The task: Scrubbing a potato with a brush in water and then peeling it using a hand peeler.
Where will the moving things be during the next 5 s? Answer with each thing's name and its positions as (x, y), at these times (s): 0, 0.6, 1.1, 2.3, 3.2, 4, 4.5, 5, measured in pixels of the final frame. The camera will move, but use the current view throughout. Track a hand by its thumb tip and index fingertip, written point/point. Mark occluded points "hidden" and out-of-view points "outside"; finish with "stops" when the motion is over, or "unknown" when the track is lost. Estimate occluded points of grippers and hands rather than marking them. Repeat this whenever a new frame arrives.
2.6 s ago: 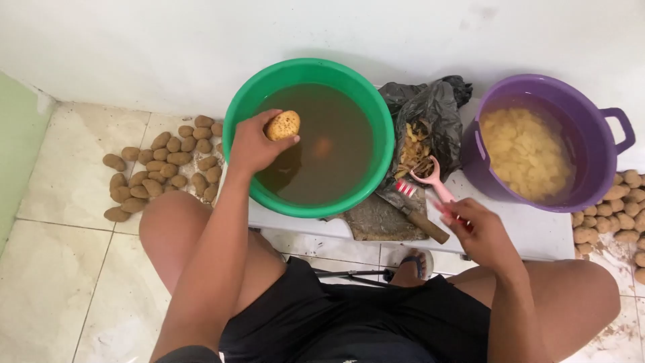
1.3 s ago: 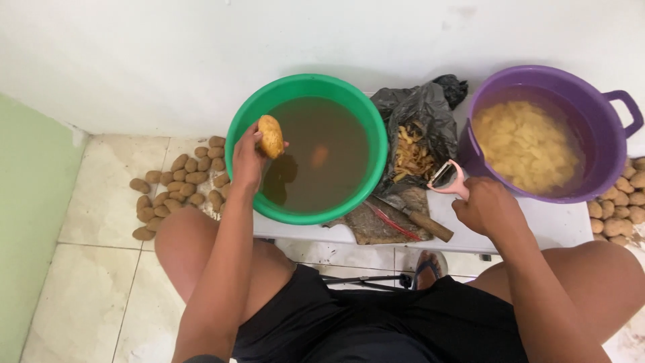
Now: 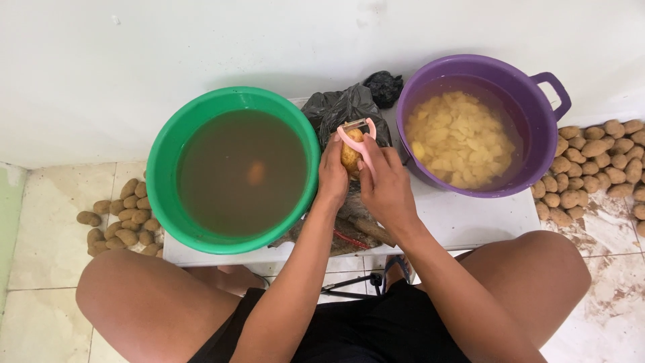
yellow-brown potato: (352, 149) (347, 146) (349, 142) (345, 139) (344, 136) (339, 132) (335, 127) (332, 123)
pink hand peeler: (362, 147) (358, 150) (357, 148) (354, 148) (353, 148) (349, 151) stops
left hand: (339, 141)/(354, 131) (334, 132)/(353, 119) (331, 133)/(349, 119) (329, 126)/(345, 116) (327, 125)/(342, 115) (320, 121)/(335, 111) (314, 118)/(329, 108) (311, 113)/(325, 103)
right hand: (363, 163)/(366, 137) (361, 163)/(362, 138) (359, 166)/(361, 139) (357, 167)/(359, 139) (357, 168)/(358, 139) (352, 170)/(354, 141) stops

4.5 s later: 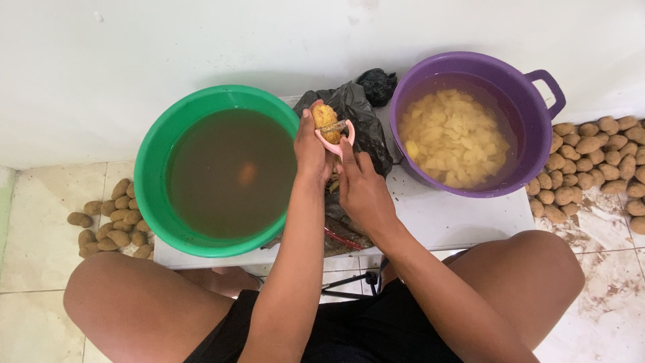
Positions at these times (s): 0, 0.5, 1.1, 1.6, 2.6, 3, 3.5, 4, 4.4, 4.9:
yellow-brown potato: (326, 123) (323, 118) (305, 112) (328, 140) (328, 140) (335, 136) (333, 137) (332, 135) (328, 130) (323, 127)
pink hand peeler: (339, 149) (340, 151) (354, 172) (361, 157) (373, 144) (361, 135) (353, 139) (349, 139) (344, 142) (339, 145)
left hand: (305, 114)/(319, 104) (301, 108)/(316, 98) (282, 95)/(298, 89) (345, 136)/(337, 126) (320, 124)/(337, 117) (325, 116)/(344, 108) (317, 116)/(338, 110) (315, 115)/(337, 110) (309, 112)/(334, 106) (303, 113)/(325, 105)
right hand: (343, 168)/(345, 140) (343, 169)/(346, 141) (358, 186)/(355, 159) (368, 173)/(365, 145) (378, 158)/(381, 135) (371, 150)/(371, 125) (358, 153)/(361, 127) (353, 159)/(357, 132) (346, 163)/(352, 136) (342, 165)/(347, 137)

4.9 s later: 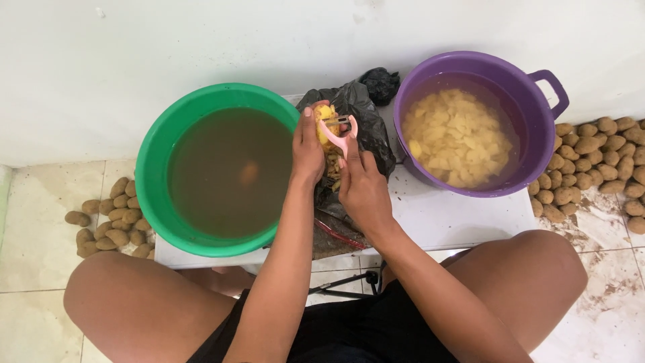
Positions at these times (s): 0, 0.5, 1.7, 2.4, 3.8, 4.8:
yellow-brown potato: (328, 125) (327, 125) (319, 122) (315, 121) (311, 124) (330, 126)
pink hand peeler: (343, 143) (342, 145) (338, 154) (335, 156) (345, 165) (362, 138)
left hand: (307, 111)/(329, 102) (309, 111)/(331, 102) (298, 110)/(318, 100) (290, 111)/(310, 101) (288, 110)/(305, 100) (317, 110)/(327, 98)
right hand: (346, 163)/(351, 135) (346, 165)/(352, 138) (341, 175)/(346, 149) (339, 175)/(343, 149) (351, 178)/(350, 155) (368, 151)/(373, 127)

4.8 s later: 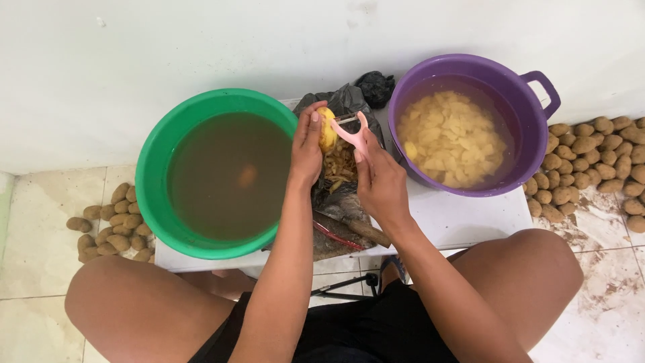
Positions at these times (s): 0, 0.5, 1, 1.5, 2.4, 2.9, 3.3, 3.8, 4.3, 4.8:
yellow-brown potato: (326, 129) (322, 129) (324, 131) (323, 132) (320, 129) (319, 132) (313, 128) (314, 127) (311, 125) (307, 125)
pink hand peeler: (357, 140) (355, 142) (341, 147) (340, 150) (349, 155) (342, 152) (347, 151) (335, 155) (332, 157) (332, 161)
left hand: (312, 114)/(322, 102) (305, 114)/(318, 102) (304, 116)/(320, 105) (304, 118)/(321, 106) (302, 117)/(318, 104) (300, 115)/(320, 103) (292, 115)/(309, 103) (291, 114)/(308, 102) (287, 116)/(302, 104) (282, 116)/(295, 104)
right hand: (363, 153)/(367, 129) (363, 156)/(364, 132) (348, 166)/(350, 140) (344, 168)/(347, 142) (356, 172)/(354, 146) (351, 167)/(349, 144) (356, 166)/(355, 141) (342, 171)/(342, 145) (339, 175)/(339, 148) (339, 177)/(338, 152)

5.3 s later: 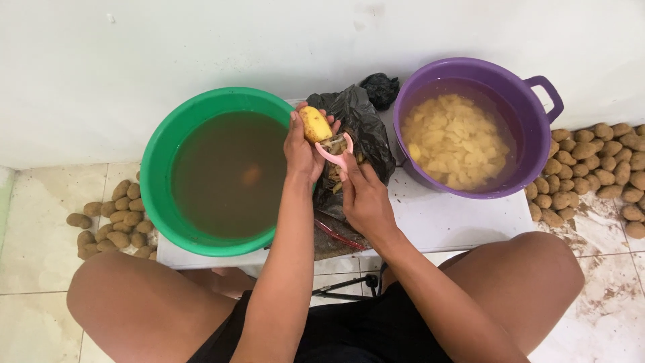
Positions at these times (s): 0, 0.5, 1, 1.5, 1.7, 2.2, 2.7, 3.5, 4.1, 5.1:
yellow-brown potato: (315, 125) (312, 124) (321, 126) (314, 124) (313, 126) (312, 125) (334, 126) (335, 125) (337, 128) (326, 130)
pink hand peeler: (340, 160) (340, 170) (345, 154) (338, 159) (338, 164) (357, 159) (366, 151) (366, 149) (372, 148) (375, 136)
left hand: (292, 114)/(306, 104) (286, 114)/(299, 104) (297, 111)/(314, 102) (289, 114)/(305, 104) (288, 114)/(301, 105) (314, 114)/(302, 102) (351, 139)/(336, 104) (350, 134)/(339, 105) (352, 133)/(343, 111) (318, 111)/(329, 107)
right hand: (348, 175)/(347, 152) (349, 184)/(346, 162) (353, 171)/(353, 146) (345, 177)/(346, 150) (345, 180)/(344, 156) (362, 172)/(361, 148) (370, 165)/(370, 137) (371, 163)/(369, 137) (374, 162)/(374, 137) (373, 153)/(386, 123)

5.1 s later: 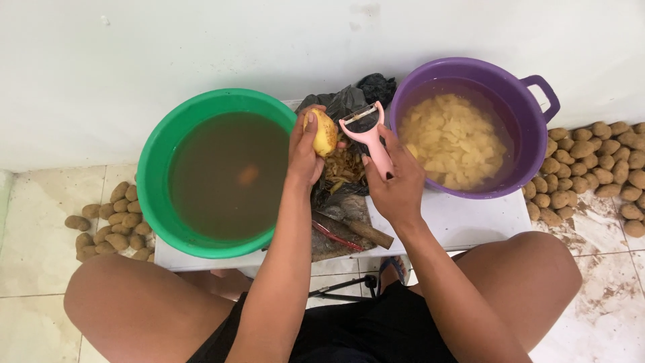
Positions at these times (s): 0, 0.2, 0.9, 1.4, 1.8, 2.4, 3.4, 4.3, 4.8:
yellow-brown potato: (321, 132) (332, 133) (337, 138) (336, 139) (335, 138) (335, 134) (330, 132) stops
pink hand peeler: (371, 138) (365, 137) (350, 139) (348, 141) (348, 141) (346, 142) (340, 148) stops
right hand: (369, 155)/(381, 125) (367, 153)/(372, 126) (354, 157)/(355, 132) (353, 161)/(355, 133) (353, 162)/(356, 133) (350, 163)/(353, 136) (344, 169)/(345, 142) stops

